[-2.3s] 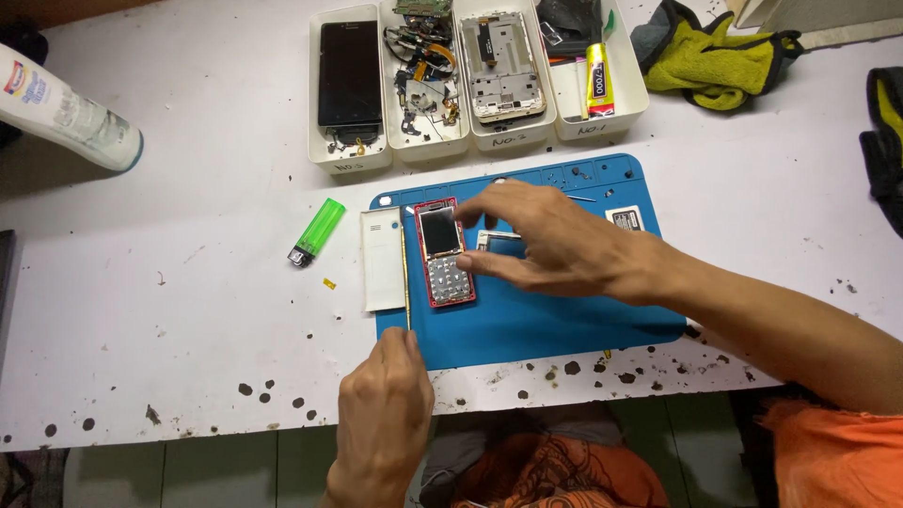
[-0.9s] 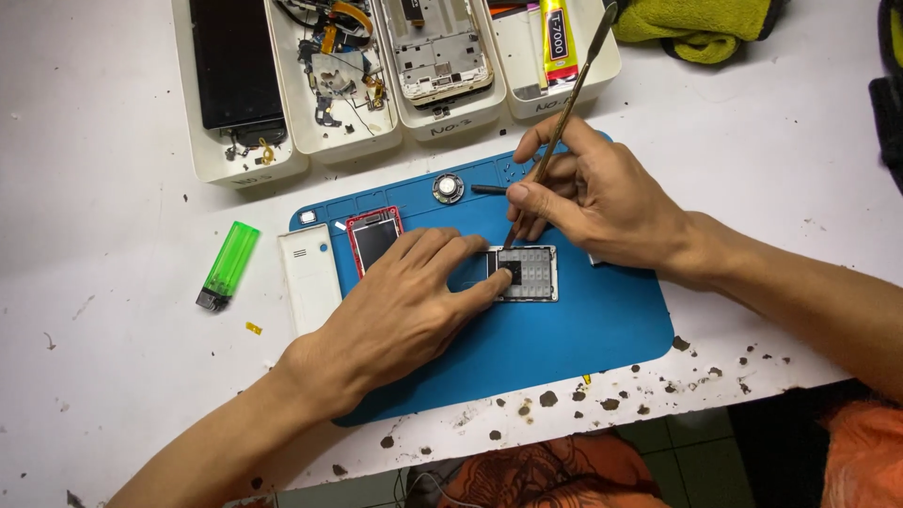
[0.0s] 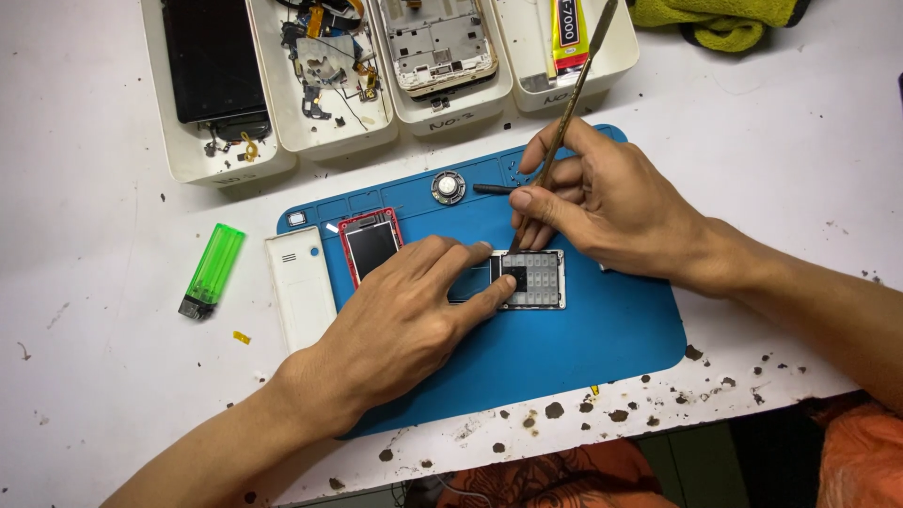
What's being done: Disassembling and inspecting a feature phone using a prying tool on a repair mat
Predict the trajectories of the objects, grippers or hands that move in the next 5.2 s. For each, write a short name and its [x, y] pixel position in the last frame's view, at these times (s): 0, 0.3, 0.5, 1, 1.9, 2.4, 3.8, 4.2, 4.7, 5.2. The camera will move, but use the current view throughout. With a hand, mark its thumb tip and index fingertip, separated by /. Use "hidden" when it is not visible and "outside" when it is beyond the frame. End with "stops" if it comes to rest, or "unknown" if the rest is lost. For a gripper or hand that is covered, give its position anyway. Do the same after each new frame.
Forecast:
brass metal prying spatula: [566, 120] [567, 123] [571, 122] [579, 123] [595, 126] [591, 127] [581, 132] stops
left hand: [475, 296]/[506, 279] [481, 297]/[506, 277] [475, 295]/[506, 277] [480, 299]/[507, 277] [480, 298]/[508, 278] [495, 304]/[492, 280] stops
right hand: [514, 199]/[521, 174] [516, 199]/[526, 174] [518, 202]/[528, 176] [522, 202]/[534, 180] [527, 207]/[543, 183] [524, 208]/[539, 185] [521, 207]/[534, 187] stops

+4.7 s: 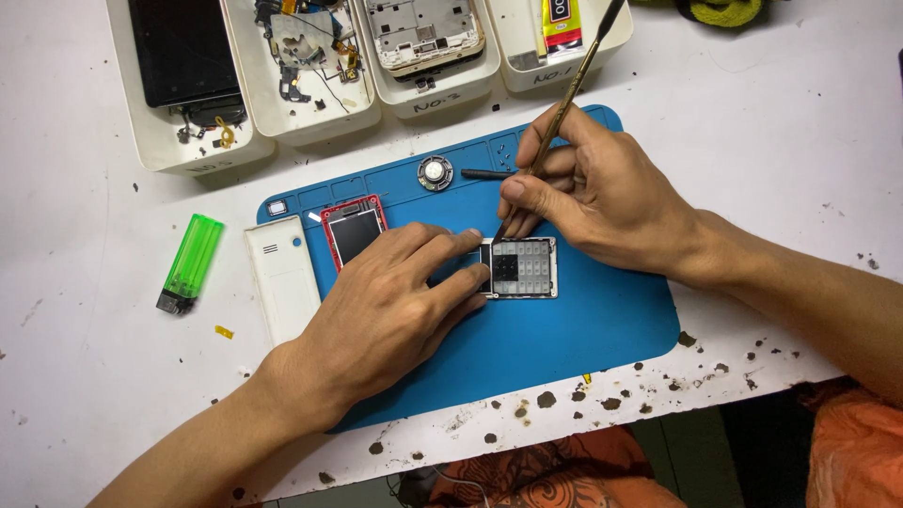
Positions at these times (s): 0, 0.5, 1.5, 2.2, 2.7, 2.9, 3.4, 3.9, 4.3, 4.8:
brass metal prying spatula: [562, 110] [563, 109] [511, 130] [499, 239] [408, 228] stops
white phone front housing with keypad: [494, 268] [494, 268] [503, 276] [501, 267] [470, 253] [467, 247] [470, 262] [476, 270] [481, 279] [483, 282]
left hand: [482, 291]/[481, 272] [485, 296]/[483, 253] [464, 280]/[491, 269] [470, 284]/[491, 271] [460, 272]/[486, 239] [465, 274]/[487, 235] [480, 288]/[500, 254] [474, 302]/[493, 264] [486, 300]/[501, 267] [492, 301]/[506, 267]
right hand: [506, 189]/[518, 169] [506, 190]/[518, 167] [537, 202]/[506, 155] [549, 252]/[518, 238] [522, 246]/[540, 250] [559, 253]/[522, 202] [526, 245]/[500, 227] [522, 236]/[510, 184] [497, 292]/[503, 201] [500, 272]/[498, 212]

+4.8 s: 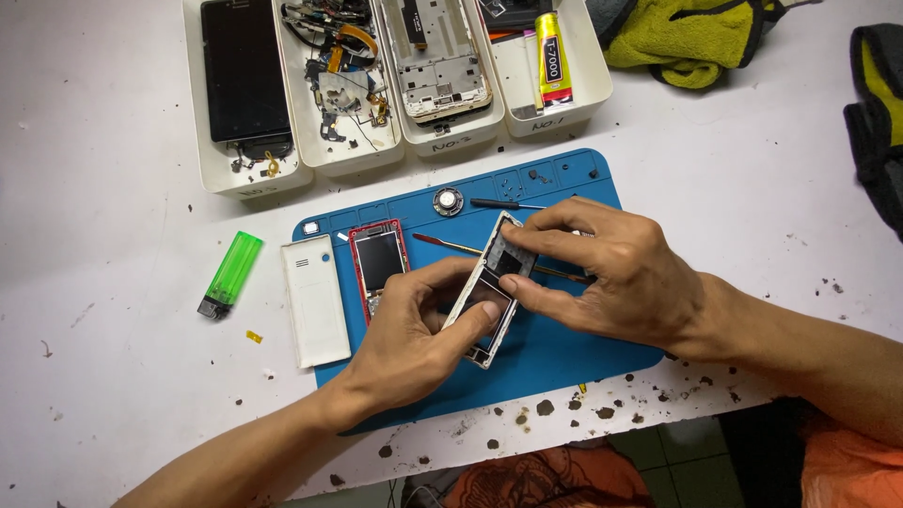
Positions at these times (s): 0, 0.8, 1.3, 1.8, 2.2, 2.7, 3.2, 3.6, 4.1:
brass metal prying spatula: [542, 270] [542, 270] [542, 270] [542, 270] [532, 269] [538, 258] [560, 145] [550, 181] [672, 162]
white phone front housing with keypad: [491, 289] [473, 271] [477, 284] [482, 278] [475, 286] [473, 286] [480, 295] [478, 287] [482, 286]
left hand: [498, 305]/[510, 278] [477, 286]/[494, 226] [477, 292]/[503, 244] [478, 294]/[483, 247] [483, 291]/[459, 259] [480, 294]/[458, 267] [484, 302]/[458, 276] [482, 293]/[466, 256] [487, 292]/[458, 258]
right hand: [506, 281]/[505, 230] [527, 275]/[510, 250] [536, 293]/[514, 277] [564, 260]/[559, 250] [544, 287]/[528, 264] [540, 279]/[556, 267] [588, 213]/[585, 191] [555, 269]/[548, 124] [567, 241]/[586, 215]

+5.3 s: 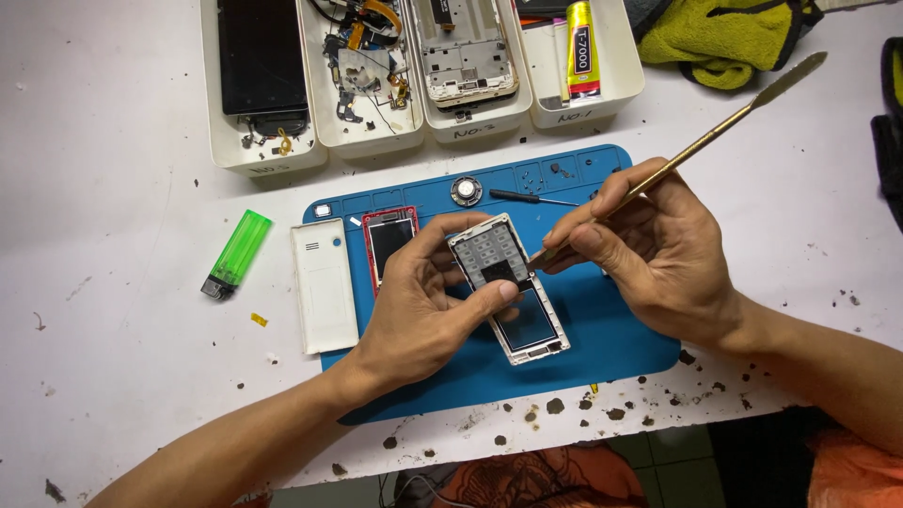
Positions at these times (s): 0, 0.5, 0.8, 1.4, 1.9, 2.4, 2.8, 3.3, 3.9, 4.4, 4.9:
brass metal prying spatula: [677, 161] [673, 165] [672, 169] [692, 147] [623, 187] [614, 218] [608, 240] [587, 263] [552, 292] [556, 319] [563, 299]
white phone front housing with keypad: [508, 289] [509, 291] [508, 289] [508, 287] [511, 273] [523, 277] [514, 259] [510, 262] stops
red phone body with screen and circuit board: [391, 241] [391, 241] [391, 241] [391, 241] [391, 241] [391, 241] [391, 241] [403, 276] stops
left hand: [513, 289]/[496, 228] [514, 292]/[496, 231] [512, 291]/[495, 232] [506, 281]/[494, 235] [513, 283]/[513, 250] [481, 293]/[536, 296] [482, 286]/[507, 230] [415, 349]/[395, 190] [417, 360]/[401, 203] [416, 356]/[403, 203] [421, 356]/[409, 204]
right hand: [579, 236]/[598, 209] [575, 236]/[596, 213] [577, 236]/[596, 212] [605, 216]/[612, 191] [612, 237]/[583, 248] [560, 311]/[542, 282] [543, 305]/[534, 283] [542, 310]/[525, 277] [544, 316]/[526, 285] [558, 324]/[529, 299] [548, 331]/[543, 279]

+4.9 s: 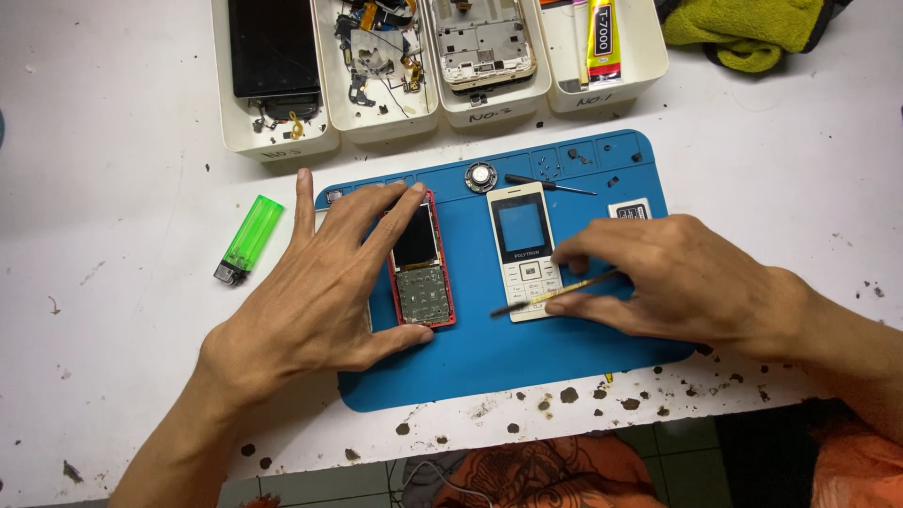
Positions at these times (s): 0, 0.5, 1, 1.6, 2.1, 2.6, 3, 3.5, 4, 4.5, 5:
brass metal prying spatula: [578, 285] [574, 255] [569, 261] [610, 233] [500, 243] [532, 205] [653, 169] [641, 178] [638, 169] [637, 177] [664, 176]
red phone body with screen and circuit board: [420, 261] [420, 263] [420, 263] [415, 265] [423, 268] [446, 258] [447, 258] [450, 269] [456, 281] [461, 287] [466, 297]
left hand: [434, 342]/[424, 186] [446, 346]/[429, 190] [453, 307]/[442, 196] [430, 336]/[418, 182] [429, 334]/[429, 190] [440, 283]/[446, 207] [443, 280]/[447, 201] [442, 272]/[452, 216] [448, 275]/[458, 235] [453, 282]/[462, 239] [458, 285]/[468, 252]
right hand: [563, 317]/[559, 264] [545, 313]/[559, 215] [544, 313]/[556, 223] [562, 253]/[566, 231] [466, 274]/[457, 229] [483, 251]/[473, 223] [633, 160]/[534, 226] [618, 173]/[537, 225] [541, 224]/[537, 193] [548, 220]/[532, 205] [557, 219]/[549, 187]

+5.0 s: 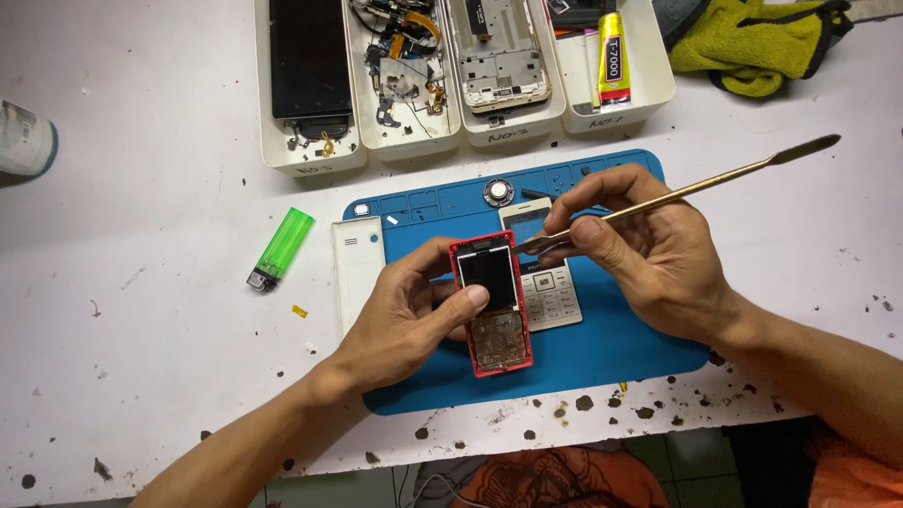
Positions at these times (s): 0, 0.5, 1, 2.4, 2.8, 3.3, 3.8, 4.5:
brass metal prying spatula: [679, 193] [667, 185] [677, 194] [668, 201] [671, 226] [646, 204] [632, 189] [674, 194]
red phone body with screen and circuit board: [491, 305] [493, 322] [480, 319] [484, 319] [484, 320] stops
left hand: [484, 293]/[492, 264] [489, 301]/[504, 270] [488, 293]/[509, 263] [509, 336]/[520, 284] [509, 339]/[520, 284] [513, 364]/[523, 291] stops
right hand: [578, 232]/[570, 203] [572, 229]/[589, 194] [567, 245]/[586, 204] [558, 265]/[574, 206] [552, 280]/[566, 228] [545, 278]/[552, 238] [546, 270]/[561, 239] [559, 267]/[586, 239]

